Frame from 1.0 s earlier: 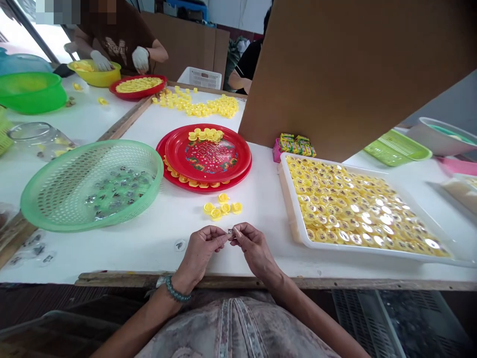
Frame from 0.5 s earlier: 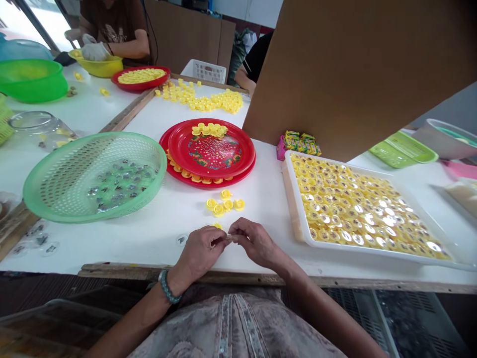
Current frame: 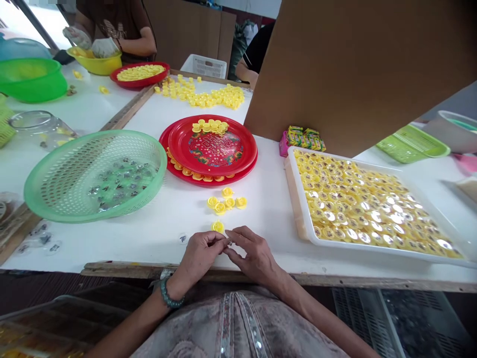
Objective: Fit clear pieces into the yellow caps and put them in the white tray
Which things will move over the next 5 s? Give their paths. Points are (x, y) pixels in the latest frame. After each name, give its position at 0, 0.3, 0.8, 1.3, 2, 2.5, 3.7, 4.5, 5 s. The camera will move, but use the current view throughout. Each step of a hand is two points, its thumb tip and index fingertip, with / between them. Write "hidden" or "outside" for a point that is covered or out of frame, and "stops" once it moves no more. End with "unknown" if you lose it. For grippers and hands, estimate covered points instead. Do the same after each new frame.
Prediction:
clear printed disc: (229, 242) (235, 239) (237, 231) (230, 231) hidden hidden hidden hidden hidden
yellow cap: (218, 228) (218, 228) (227, 231) (229, 231) (232, 233) (261, 215) stops
clear printed disc: (183, 238) (183, 238) (183, 238) (183, 238) (183, 238) (193, 238) (227, 226) (234, 227) (233, 226)
yellow cap: (220, 208) (220, 208) (220, 208) (220, 208) (220, 208) (220, 208) (220, 208) (222, 210) (225, 226)
left hand: (230, 238)/(231, 248) (229, 237)/(232, 234) (227, 232)/(229, 231) (227, 232)/(230, 229) (234, 227)/(224, 226) (195, 242)/(192, 236) (224, 227)/(227, 225) (219, 213)/(224, 208) (222, 228)/(228, 222)
right hand: (229, 248)/(224, 234) (235, 246)/(230, 234) (236, 237)/(232, 226) (233, 233)/(229, 233) (235, 233)/(235, 234) (229, 229)/(224, 224) (230, 231)/(228, 224) stops

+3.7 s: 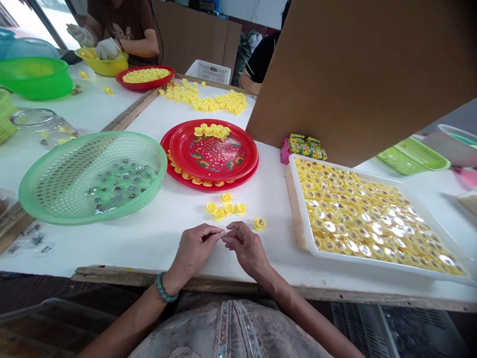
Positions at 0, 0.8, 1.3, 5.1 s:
yellow cap: (219, 214) (220, 217) (222, 233) hidden
left hand: (222, 234)/(225, 232) (217, 219)/(222, 215) (219, 235)/(226, 229) (218, 229)/(215, 223)
right hand: (228, 238)/(226, 231) (231, 240)/(229, 228) (231, 239)/(226, 229) (341, 248)/(329, 232)

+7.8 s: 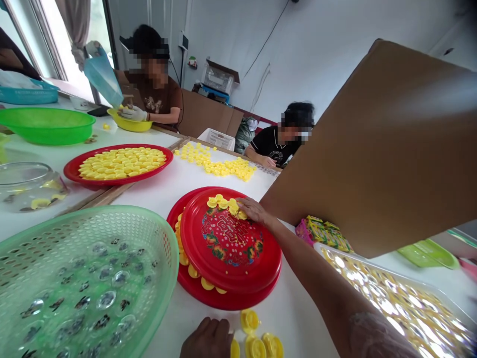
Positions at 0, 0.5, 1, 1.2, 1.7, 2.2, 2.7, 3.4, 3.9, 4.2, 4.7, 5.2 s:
handful of yellow caps: (240, 210) (243, 212) (246, 216) (248, 218) (277, 323) outside outside outside outside outside outside hidden
handful of yellow caps: hidden hidden hidden (233, 208) (233, 208) (233, 208) (234, 209) (234, 202) (304, 320) (290, 333) (287, 328) (287, 328)
right hand: (239, 204)/(236, 199) (247, 219)/(239, 203) (248, 223)/(242, 213) (249, 226)/(244, 216) (293, 355)/(268, 330) outside (235, 211)/(236, 204) (233, 204)/(232, 199) (298, 315)/(285, 304) (293, 342)/(282, 328) (251, 242)/(248, 240) (206, 203)/(209, 198)

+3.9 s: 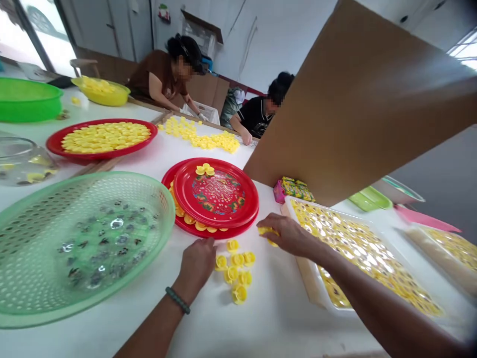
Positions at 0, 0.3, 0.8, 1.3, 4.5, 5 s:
red floral plate: (215, 192) (215, 192) (215, 192) (215, 192) outside outside
handful of yellow caps: (268, 235) (261, 249) (262, 244) stops
left hand: (214, 246)/(213, 248) (213, 247)/(213, 250) (211, 248)/(217, 246) (213, 251)/(218, 252) outside unknown
right hand: (264, 232)/(256, 229) (263, 253)/(256, 248) (232, 191)/(230, 192) (195, 170)/(197, 166) unknown

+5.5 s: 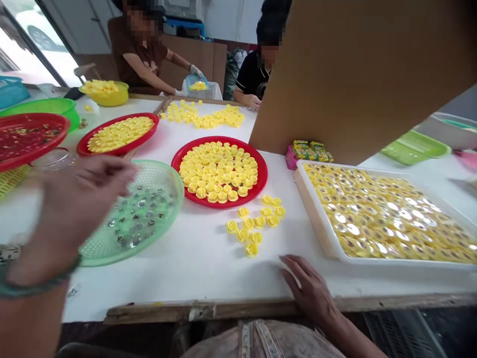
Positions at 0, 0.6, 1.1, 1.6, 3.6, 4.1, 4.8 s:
pale green colander: (123, 211) (127, 208) (146, 212) (244, 213) hidden hidden (114, 210)
pile of clear printed discs: (139, 215) (139, 215) (144, 211) (247, 224) (270, 296) (283, 288) (283, 288)
right hand: (283, 270)/(278, 258) (242, 241)/(239, 231) (247, 258)/(239, 249) (316, 238)/(289, 232) (270, 278)/(257, 269) (258, 261)/(257, 263) (265, 260)/(262, 259)

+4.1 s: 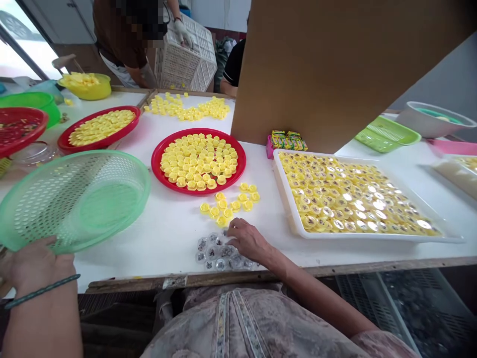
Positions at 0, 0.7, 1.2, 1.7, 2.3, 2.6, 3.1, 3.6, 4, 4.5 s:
clear printed disc: hidden (231, 237) (232, 221) (226, 225) (230, 231) (230, 234) (230, 226) (230, 235) stops
right hand: (229, 240)/(228, 241) (235, 238)/(232, 237) (235, 219)/(233, 221) (232, 232)/(227, 229) (229, 242)/(225, 232) (230, 238)/(233, 235) (233, 229)/(236, 228) (230, 244)/(227, 233) (230, 240)/(228, 227) (233, 233)/(236, 230)

